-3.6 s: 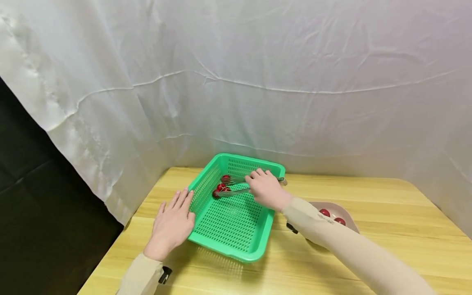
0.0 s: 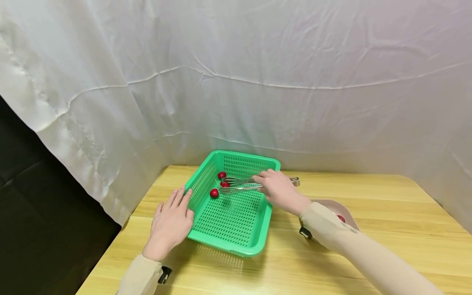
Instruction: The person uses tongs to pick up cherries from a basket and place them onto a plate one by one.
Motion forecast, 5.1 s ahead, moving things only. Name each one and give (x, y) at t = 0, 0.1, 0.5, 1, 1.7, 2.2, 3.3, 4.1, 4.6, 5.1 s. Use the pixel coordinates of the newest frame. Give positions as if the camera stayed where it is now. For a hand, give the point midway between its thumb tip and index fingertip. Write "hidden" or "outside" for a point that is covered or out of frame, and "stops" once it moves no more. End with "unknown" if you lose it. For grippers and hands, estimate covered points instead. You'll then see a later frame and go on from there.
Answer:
metal tongs: (260, 184) (262, 185) (271, 186) (293, 186) (339, 199) (353, 215) (298, 192) (261, 181) (253, 177) (251, 178)
red cherry: (224, 185) (225, 185) (233, 187) (251, 183) (292, 189) hidden hidden hidden hidden hidden
right hand: (256, 184) (258, 184) (269, 184) (290, 185) (337, 198) (350, 213) (296, 189) (259, 180) (252, 177) (250, 179)

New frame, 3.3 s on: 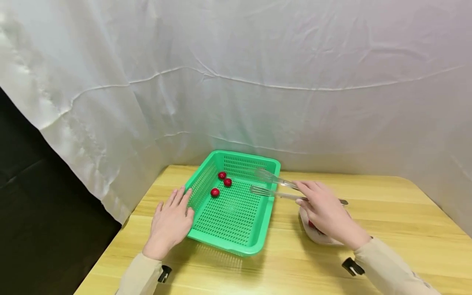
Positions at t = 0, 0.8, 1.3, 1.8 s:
metal tongs: (298, 192) (261, 182) (253, 177) (251, 178)
right hand: (296, 189) (259, 180) (252, 177) (250, 179)

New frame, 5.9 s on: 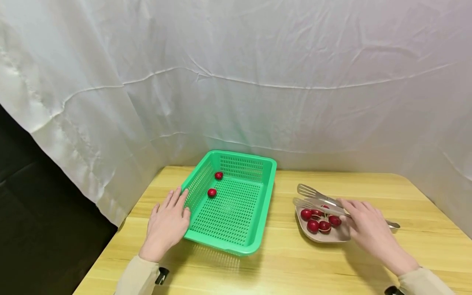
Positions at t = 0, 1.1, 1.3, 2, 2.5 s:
metal tongs: (345, 211) (287, 193) (276, 189) (255, 184) (245, 184)
right hand: (340, 208) (284, 190) (273, 188) (253, 184) (242, 184)

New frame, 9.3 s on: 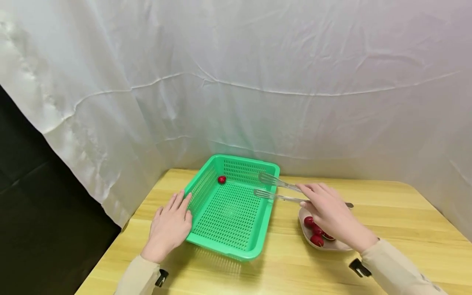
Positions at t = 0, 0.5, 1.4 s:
metal tongs: (303, 195) (272, 185) hidden
right hand: (299, 194) (270, 184) unknown

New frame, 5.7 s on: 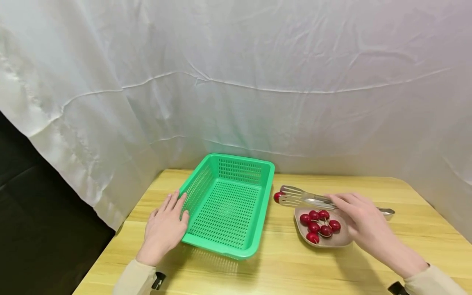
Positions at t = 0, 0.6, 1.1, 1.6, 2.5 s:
metal tongs: (335, 205) (361, 229) (362, 235) (364, 230) hidden
red cherry: (279, 197) (302, 217) (305, 220) stops
right hand: (332, 204) (355, 226) (352, 229) (364, 230) unknown

